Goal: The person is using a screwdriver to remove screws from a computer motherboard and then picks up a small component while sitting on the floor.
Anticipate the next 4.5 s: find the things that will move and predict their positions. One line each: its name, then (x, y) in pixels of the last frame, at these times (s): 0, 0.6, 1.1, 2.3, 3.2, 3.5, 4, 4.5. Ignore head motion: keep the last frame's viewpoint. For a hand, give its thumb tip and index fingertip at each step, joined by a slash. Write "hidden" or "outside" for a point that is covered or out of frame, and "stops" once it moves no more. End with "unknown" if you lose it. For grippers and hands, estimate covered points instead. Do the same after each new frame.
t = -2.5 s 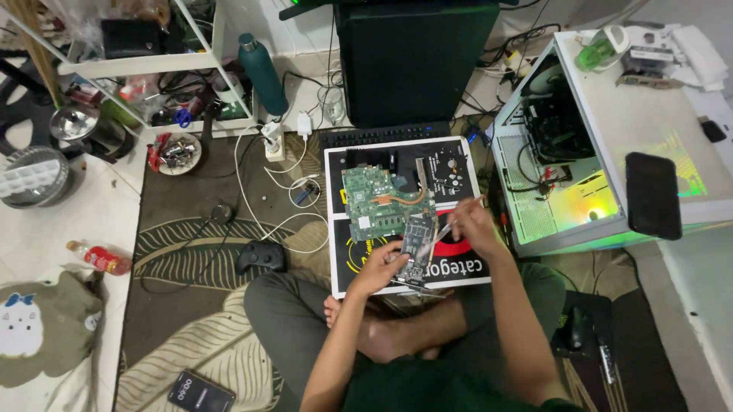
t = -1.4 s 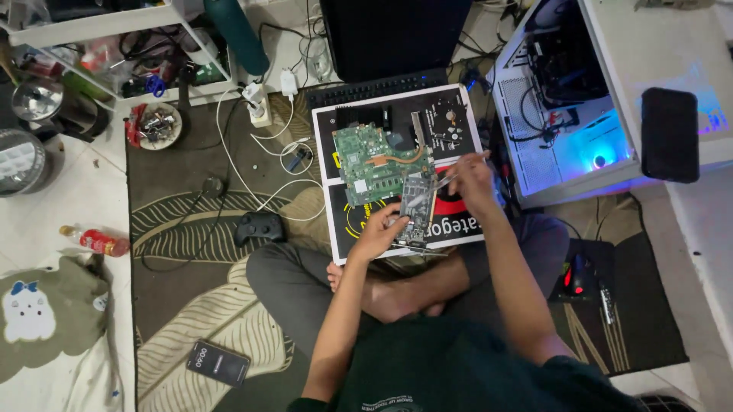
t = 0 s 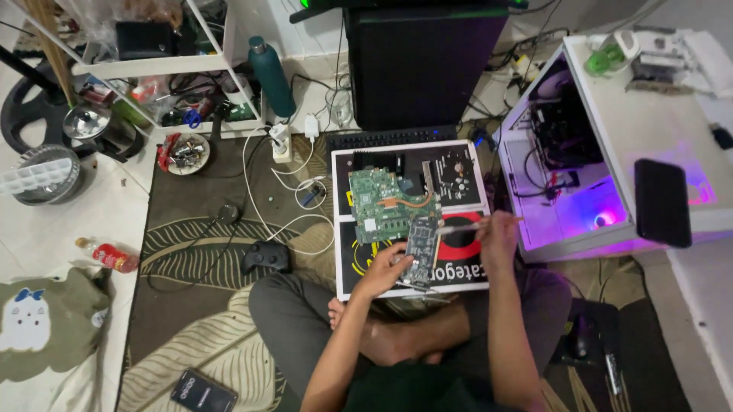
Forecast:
small black graphics card: (420, 252) (419, 247) (421, 247) (419, 248) (409, 240) (409, 245) (407, 249) (408, 252)
thin brush with orange handle: (475, 225) (458, 235) (456, 236) (474, 225) (460, 240) (448, 241) stops
right hand: (489, 211)/(491, 218) (473, 215)/(471, 225) (473, 217)/(466, 227) (489, 212)/(489, 219) (471, 231)/(477, 233) (458, 231)/(466, 237) (453, 226)/(458, 230) (457, 223)/(462, 231)

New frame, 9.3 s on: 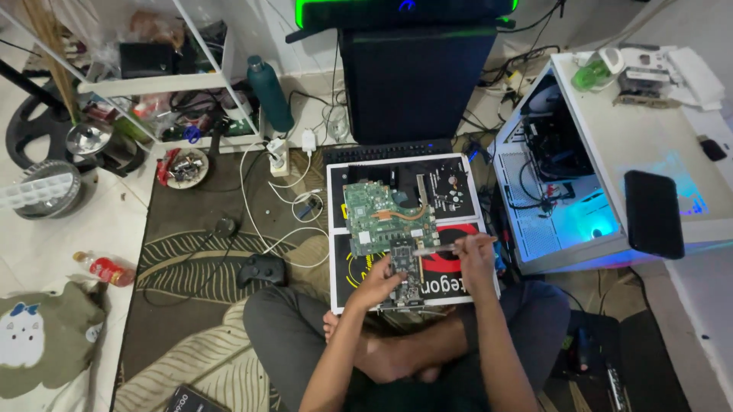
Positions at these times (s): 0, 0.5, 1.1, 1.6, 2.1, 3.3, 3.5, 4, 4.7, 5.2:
thin brush with orange handle: (454, 246) (453, 247) (451, 248) (456, 245) (459, 247) (444, 255) (439, 259) (450, 250) (440, 249) (437, 252)
right hand: (465, 236)/(467, 244) (463, 238)/(468, 243) (465, 237)/(468, 242) (466, 237)/(469, 243) (467, 240)/(468, 247) (457, 244)/(458, 252) (455, 244)/(461, 252) (463, 240)/(466, 247) (453, 239)/(450, 241) (456, 240)/(454, 243)

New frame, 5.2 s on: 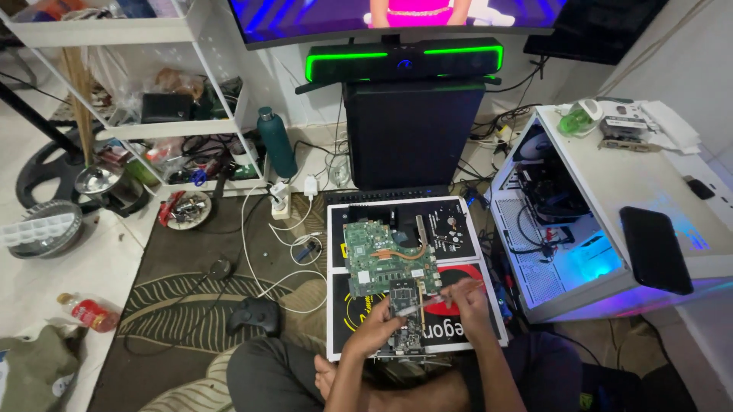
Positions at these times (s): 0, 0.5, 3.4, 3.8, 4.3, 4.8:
thin brush with orange handle: (440, 299) (439, 303) (446, 298) (447, 297) (451, 303) (464, 311)
left hand: (403, 321)/(407, 309) (402, 323)/(407, 303) (232, 370)/(208, 356) (414, 371)/(397, 317) (415, 366)/(408, 327) (416, 362)/(412, 323)
right hand: (458, 287)/(457, 289) (462, 290)/(461, 293) (456, 290)/(457, 289) (456, 289)/(456, 289) (461, 297)/(462, 296) (476, 306)/(475, 308)

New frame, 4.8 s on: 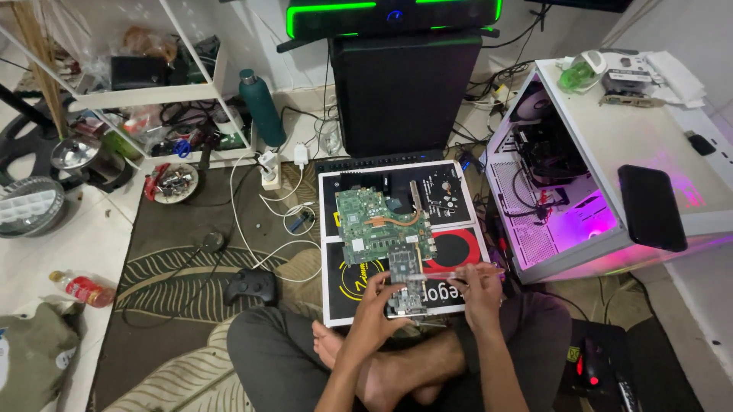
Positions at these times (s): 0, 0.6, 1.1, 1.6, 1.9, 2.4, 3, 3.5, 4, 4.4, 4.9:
small black graphics card: (407, 282) (398, 254) stops
thin brush with orange handle: (456, 274) (449, 267) (443, 266) (446, 265) (444, 266) (446, 266) (452, 262) (450, 262) (445, 264) (454, 260) (445, 267)
left hand: (409, 324)/(405, 287) (414, 300)/(397, 264) stops
right hand: (468, 268)/(467, 270) (465, 256)/(468, 258) (460, 253)/(461, 256) (463, 251)/(467, 253) (460, 252)/(465, 257) (462, 253)/(466, 255) (467, 250)/(468, 253) (463, 250)/(468, 253) (461, 252)/(464, 255) (466, 251)/(470, 251) (459, 253)/(462, 256)

